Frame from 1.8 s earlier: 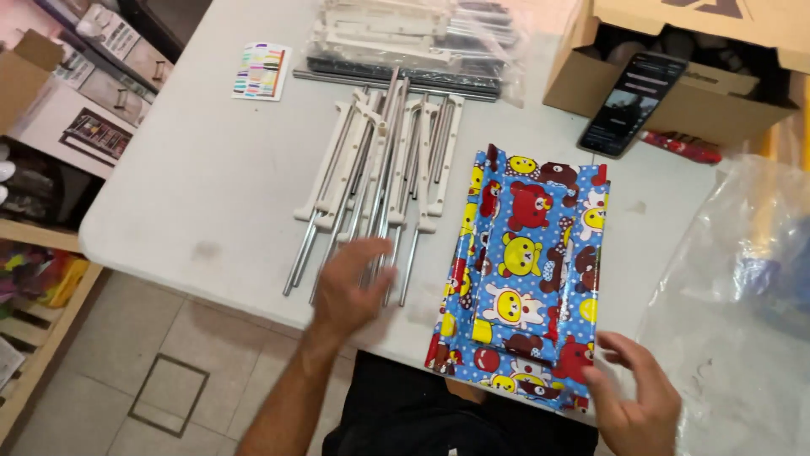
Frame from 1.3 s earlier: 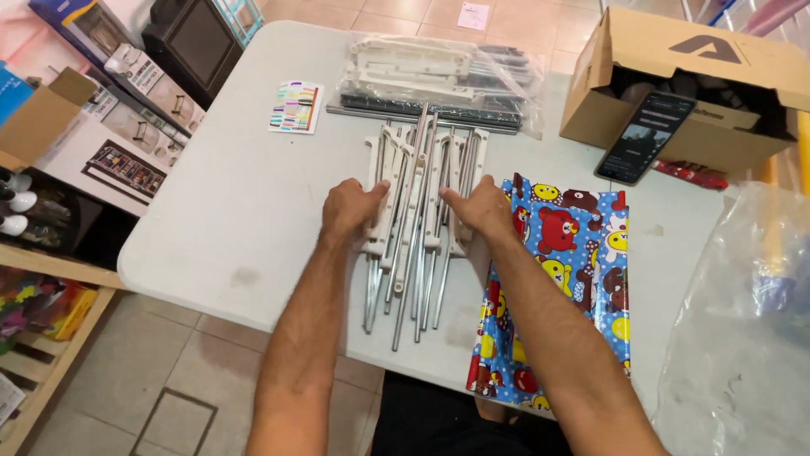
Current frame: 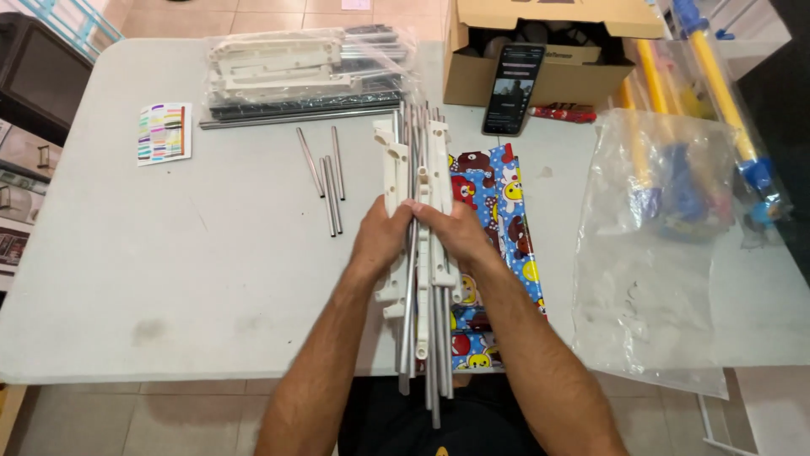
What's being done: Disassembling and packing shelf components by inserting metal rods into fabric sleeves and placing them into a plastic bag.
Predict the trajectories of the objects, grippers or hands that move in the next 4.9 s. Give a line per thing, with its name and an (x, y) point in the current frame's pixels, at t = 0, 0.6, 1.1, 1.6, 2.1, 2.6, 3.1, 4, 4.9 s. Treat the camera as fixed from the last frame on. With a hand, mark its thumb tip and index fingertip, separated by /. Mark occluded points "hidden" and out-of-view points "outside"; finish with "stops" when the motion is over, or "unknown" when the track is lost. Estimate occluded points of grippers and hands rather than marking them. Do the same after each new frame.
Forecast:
bundle of metal rods and white plastic brackets: (420, 241) (467, 254) (472, 252) (469, 247) stops
pair of long metal rods: (301, 117) (301, 117) (301, 117) (301, 117) (301, 117) (305, 119) (304, 147) (333, 160) (293, 152)
bunch of short metal rods: (328, 177) (328, 177) (328, 177) (328, 177) (328, 177) (328, 177) (328, 177) (345, 207) (350, 231)
left hand: (420, 199)/(408, 202) (474, 230)/(435, 210) (467, 249)/(428, 213) (370, 207)/(347, 188) (296, 148)/(297, 126) (292, 135)/(296, 132) (289, 147)/(291, 151) (353, 186)/(323, 185) (342, 208)/(351, 204)
right hand: (395, 208)/(407, 215) (466, 223)/(485, 221) (489, 243)/(522, 222) (556, 244)/(551, 247) (561, 244)/(556, 250) (563, 244)/(557, 255) (564, 250)/(557, 251) (566, 251)/(561, 253) (571, 252)/(564, 251)

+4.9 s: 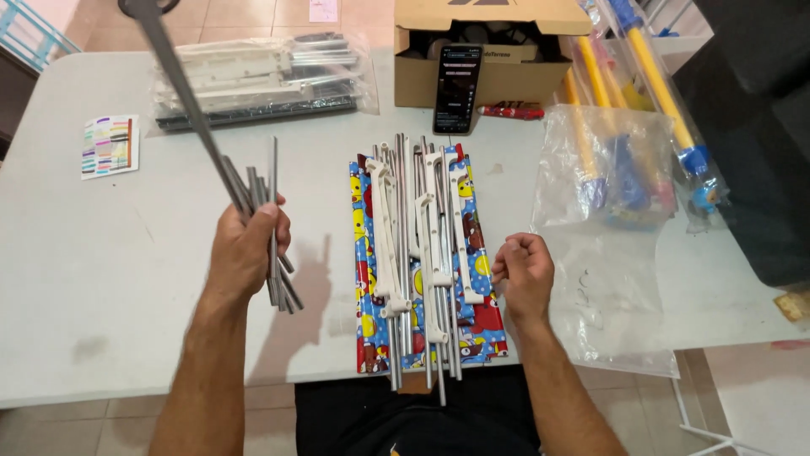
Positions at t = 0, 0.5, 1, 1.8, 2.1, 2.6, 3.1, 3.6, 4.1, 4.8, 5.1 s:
bundle of metal rods and white plastic brackets: (419, 253) (419, 253) (419, 253) (419, 253) (419, 253) (419, 253) (419, 253) (419, 253) (413, 247) (410, 236) (412, 232)
blue cartoon-print fabric sleeves: (421, 269) (421, 269) (421, 269) (421, 269) (421, 269) (421, 269) (421, 269) (425, 261) (421, 255) (408, 250) (410, 244)
pair of long metal rods: (213, 152) (213, 187) (455, 269) (431, 245) (425, 234) (428, 231) (431, 225) (431, 225) hidden hidden hidden
bunch of short metal rods: (263, 228) (359, 252) (436, 348) (432, 283) (436, 259) (447, 235) hidden hidden hidden hidden hidden
left hand: (269, 207)/(281, 203) (380, 251)/(373, 233) (457, 357)/(461, 382) (435, 348)/(407, 301) (434, 348)/(416, 314) (432, 358)/(423, 331) (414, 354)/(412, 329) (365, 256)/(346, 250) (398, 243)/(377, 221) (400, 291)/(402, 245) (433, 308)/(418, 250)
right hand: (511, 242)/(506, 241) (454, 266)/(409, 255) (426, 323)/(426, 299) (419, 260)/(440, 237) (420, 255)/(437, 238) (442, 236)/(442, 217) (463, 245)/(486, 215) (458, 231)/(475, 233) (416, 214)/(445, 230) (380, 227)/(430, 208) (376, 236)/(427, 195)

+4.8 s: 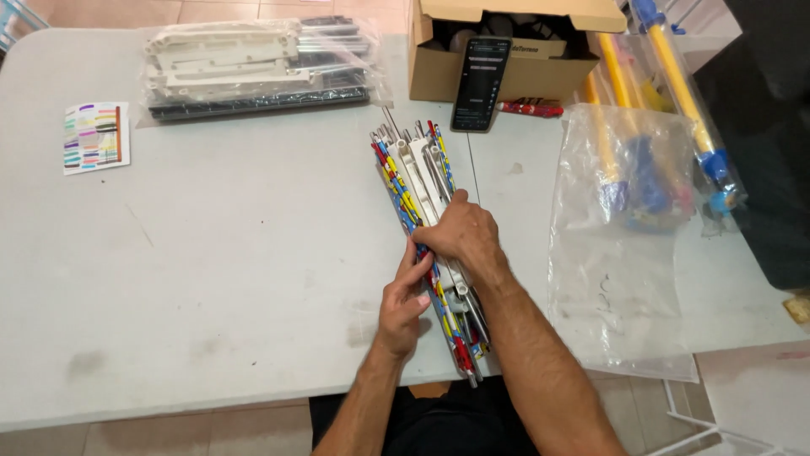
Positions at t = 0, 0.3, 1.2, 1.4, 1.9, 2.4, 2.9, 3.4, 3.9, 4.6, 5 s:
bundle of metal rods and white plastic brackets: (437, 241) (439, 236) (724, 238) (778, 234) (772, 254) (604, 263) (596, 296) (572, 294) (513, 296) (511, 296) (527, 295)
blue cartoon-print fabric sleeves: (430, 253) (433, 248) (680, 267) (727, 273) (733, 289) (582, 287) (574, 313) (554, 315) (502, 322) (500, 320) (516, 320)
clear plastic bag: (620, 241) (620, 241) (613, 289) (630, 277) (459, 322) (70, 396) (241, 329) (259, 333) (239, 304) (286, 215) (278, 206)
left hand: (431, 299)/(428, 250) (464, 317)/(445, 255) (552, 366)/(565, 350) (577, 375)/(592, 348) (337, 296)/(325, 333) (116, 395)/(165, 376) (407, 341)/(373, 335) (340, 303)/(320, 276) (341, 280)/(344, 240) (278, 216)/(258, 209) (386, 328)/(364, 309)
right hand: (405, 230)/(454, 210) (401, 240)/(452, 196) (663, 268)/(694, 193) (724, 270)/(768, 208) (724, 291)/(764, 231) (574, 290)/(580, 237) (564, 325)/(562, 263) (552, 333)/(544, 263) (505, 331)/(491, 270) (501, 336)/(489, 272) (517, 334)/(500, 269)

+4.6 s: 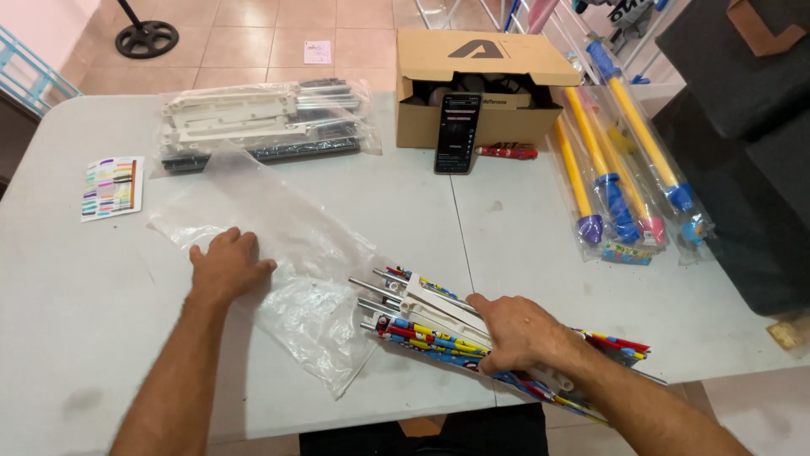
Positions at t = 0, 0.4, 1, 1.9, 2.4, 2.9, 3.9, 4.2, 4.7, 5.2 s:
bundle of metal rods and white plastic brackets: (487, 329) (502, 328) (540, 329) (511, 276) (508, 275) (511, 277) stops
blue cartoon-print fabric sleeves: (481, 355) (496, 353) (529, 351) (502, 294) (497, 293) (502, 295) stops
clear plastic bag: (278, 260) (270, 252) (278, 251) (280, 248) (282, 239) (279, 248) (275, 267) (266, 260) (265, 262) (270, 267)
left hand: (271, 261)/(252, 255) (374, 368)/(352, 349) (339, 350)/(346, 350) (353, 368)/(358, 338) (356, 360)/(355, 335) (338, 358)/(348, 327) (338, 348)/(346, 349) (349, 351)/(342, 357) (330, 349)/(326, 372) (348, 350)/(341, 360)
right hand: (481, 369)/(469, 307) (496, 367)/(479, 304) (529, 369)/(513, 299) (503, 302)/(501, 256) (499, 302)/(499, 255) (498, 307)/(499, 254) (498, 306)/(494, 252) (502, 308)/(496, 249) stops

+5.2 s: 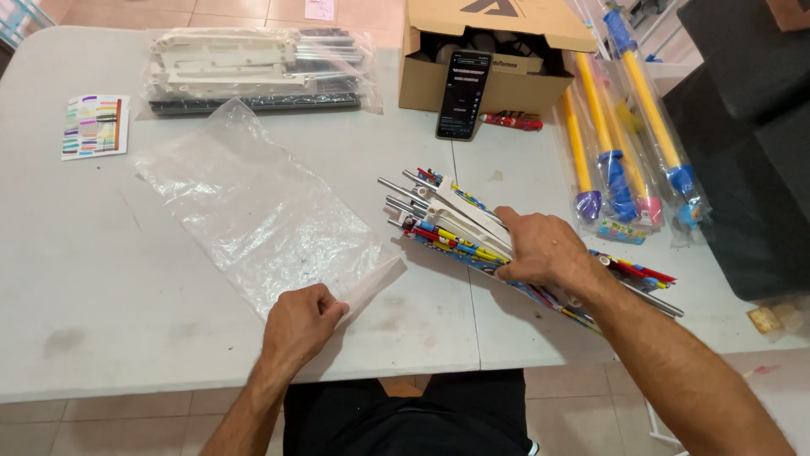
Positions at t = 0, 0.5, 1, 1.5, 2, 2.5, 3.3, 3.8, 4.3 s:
bundle of metal rods and white plastic brackets: (509, 246) (513, 246) (517, 247) (518, 249) (518, 249) (517, 257) (481, 291) (475, 287) (468, 288)
blue cartoon-print fabric sleeves: (497, 265) (502, 267) (505, 268) (507, 269) (507, 270) (504, 283) (473, 310) (467, 306) (458, 305)
clear plastic bag: (263, 215) (268, 222) (269, 219) (272, 220) (270, 218) (263, 217) (238, 227) (265, 211) (260, 213)
left hand: (339, 304)/(331, 314) (338, 305)/(346, 277) (352, 300)/(365, 289) (359, 294)/(371, 283) (359, 287)/(378, 275) (379, 290)/(378, 271) (339, 272)/(345, 236) (380, 254)/(398, 239) (384, 259)/(393, 234)
right hand: (501, 272)/(497, 217) (506, 275)/(501, 218) (507, 276)/(503, 216) (509, 276)/(503, 216) (510, 281)/(501, 219) (502, 294)/(493, 226) (480, 319)/(463, 263) (476, 319)/(464, 265) (468, 314)/(457, 266)

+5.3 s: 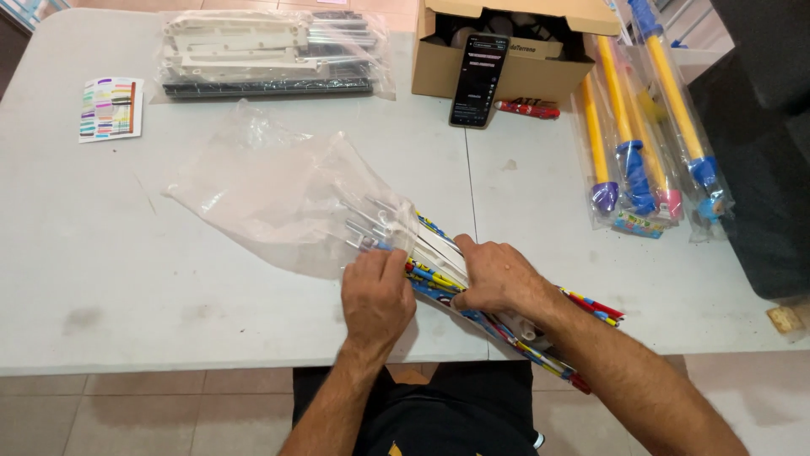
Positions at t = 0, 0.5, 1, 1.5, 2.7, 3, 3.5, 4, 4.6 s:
bundle of metal rods and white plastic brackets: (471, 279) (455, 272) (448, 271) (456, 272) (456, 271) (472, 269) (469, 270) (448, 258) (436, 261)
blue cartoon-print fabric sleeves: (458, 299) (442, 298) (434, 300) (437, 302) (438, 303) (453, 301) (453, 295) (441, 284) (425, 278)
clear plastic bag: (291, 196) (296, 179) (292, 171) (293, 165) (288, 164) (308, 172) (303, 176) (279, 242) (262, 270)
left hand: (393, 272)/(404, 257) (335, 253)/(325, 253) (327, 234)/(324, 234) (360, 245)/(369, 243) (378, 249)/(387, 247) (383, 263)/(391, 265) (362, 254)/(337, 240) (421, 299)/(416, 301) (410, 211)/(400, 212)
right hand: (457, 301)/(461, 254) (439, 310)/(441, 257) (430, 308)/(432, 257) (424, 305)/(422, 265) (429, 310)/(413, 273) (441, 304)/(437, 267) (450, 302)/(450, 255) (434, 283)/(438, 236) (441, 283)/(431, 247)

